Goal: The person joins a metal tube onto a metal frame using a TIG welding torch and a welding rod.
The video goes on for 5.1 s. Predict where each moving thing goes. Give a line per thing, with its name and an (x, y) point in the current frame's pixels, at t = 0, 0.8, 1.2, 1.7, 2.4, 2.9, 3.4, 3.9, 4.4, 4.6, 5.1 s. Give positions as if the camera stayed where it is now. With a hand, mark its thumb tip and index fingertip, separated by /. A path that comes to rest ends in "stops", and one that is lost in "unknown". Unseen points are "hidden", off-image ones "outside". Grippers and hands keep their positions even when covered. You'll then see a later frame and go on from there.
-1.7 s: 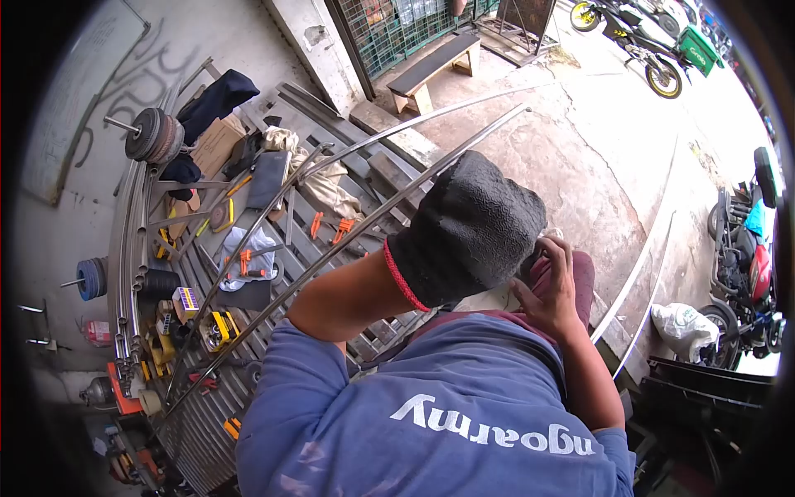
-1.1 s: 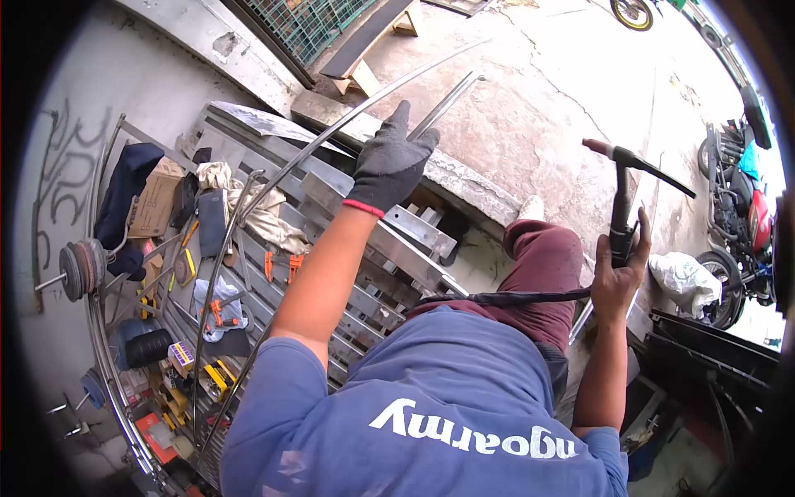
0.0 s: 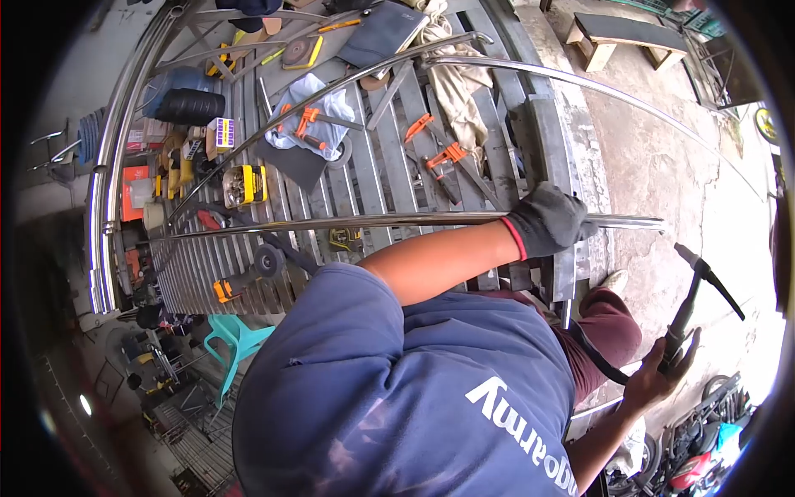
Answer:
long steel tube with bent end: (460, 219) (550, 215) (549, 223) stops
black TIG welding torch: (684, 313) (648, 293) (640, 287) stops
left hand: (593, 233)/(567, 217) (547, 226)/(532, 206) (545, 228)/(530, 217) stops
right hand: (665, 342)/(692, 331) (634, 321)/(661, 304) (626, 314)/(653, 296) (625, 304)/(651, 288) stops

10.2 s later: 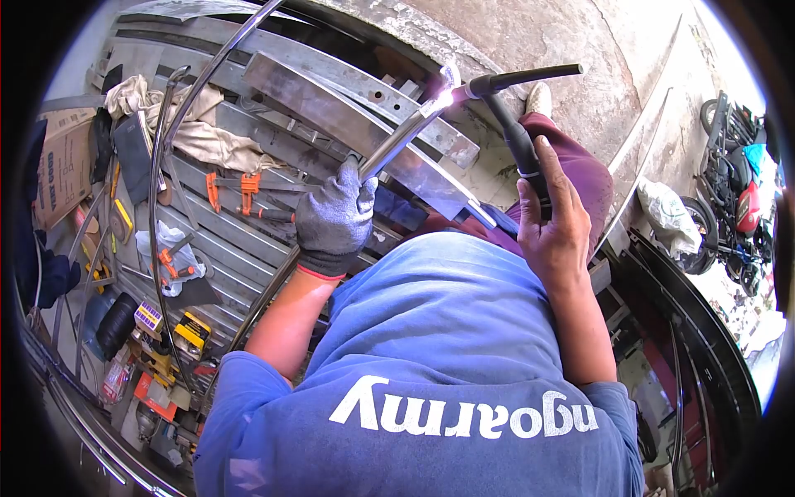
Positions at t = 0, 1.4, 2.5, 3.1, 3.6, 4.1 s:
black TIG welding torch: (517, 140) (539, 151) (528, 153) stops
left hand: (368, 178)/(351, 161) (373, 174)/(366, 170) stops
right hand: (527, 183)/(547, 135) (541, 193)/(569, 149) (533, 195)/(556, 148) (531, 196)/(548, 149) (535, 193)/(560, 149) (531, 197)/(549, 150)

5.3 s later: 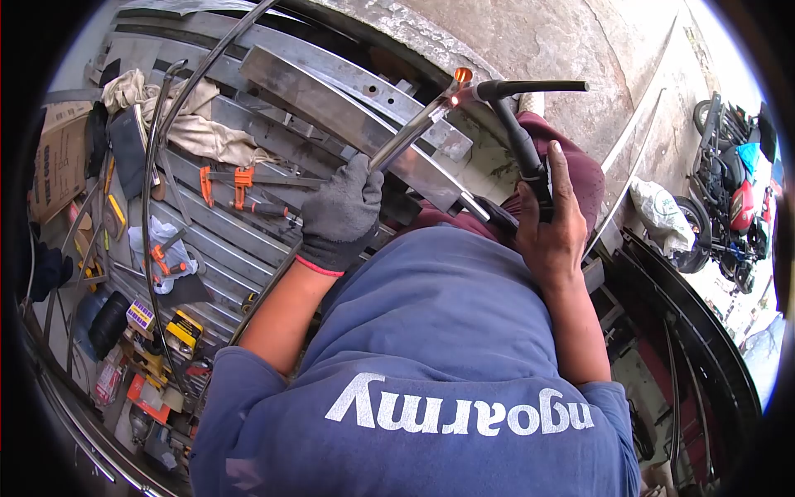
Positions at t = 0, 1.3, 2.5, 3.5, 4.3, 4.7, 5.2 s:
right hand: (527, 188)/(556, 140) (520, 191)/(537, 144) (524, 190)/(544, 145) (533, 195)/(571, 152) (530, 200)/(553, 157) (527, 200)/(543, 159) (532, 199)/(563, 157)

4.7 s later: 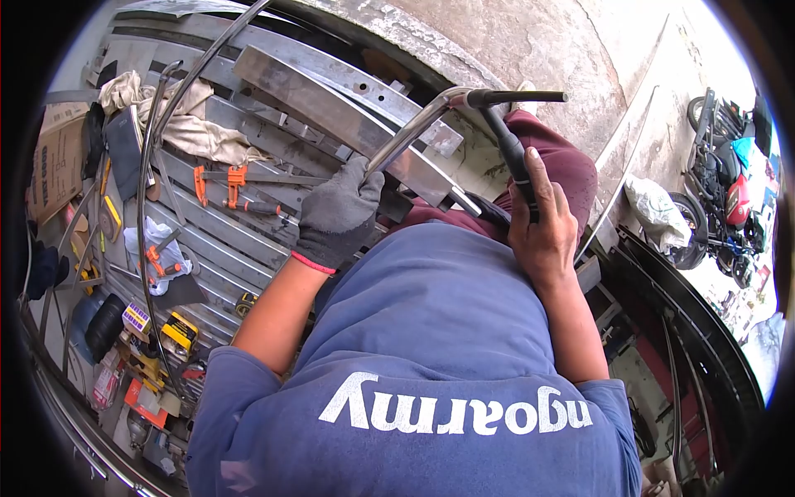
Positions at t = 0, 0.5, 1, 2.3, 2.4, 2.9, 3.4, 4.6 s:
right hand: (517, 191)/(531, 148) (523, 190)/(552, 145) (518, 192)/(537, 147) (522, 191)/(546, 148) (521, 192)/(545, 148) (519, 194)/(535, 149) stops

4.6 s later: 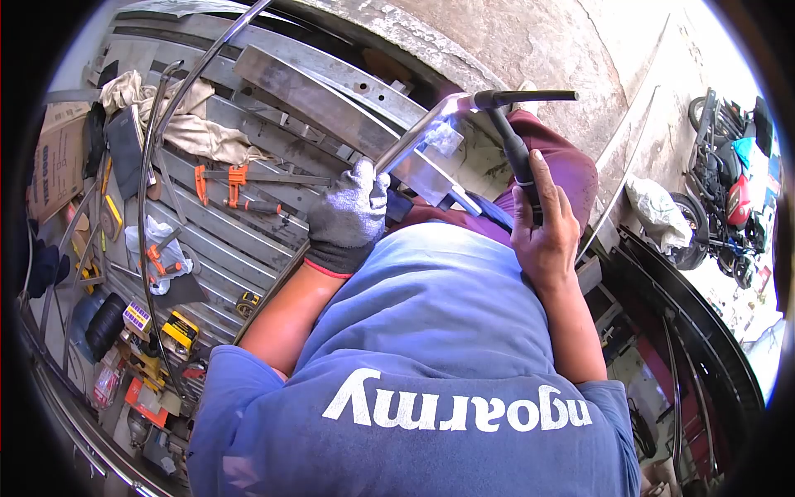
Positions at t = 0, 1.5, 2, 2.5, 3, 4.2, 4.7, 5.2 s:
right hand: (522, 194)/(539, 149) (523, 195)/(548, 151) (524, 194)/(551, 151) (523, 196)/(544, 151) (531, 195)/(562, 154) (516, 191)/(534, 148) (519, 189)/(545, 146) (518, 188)/(543, 144)

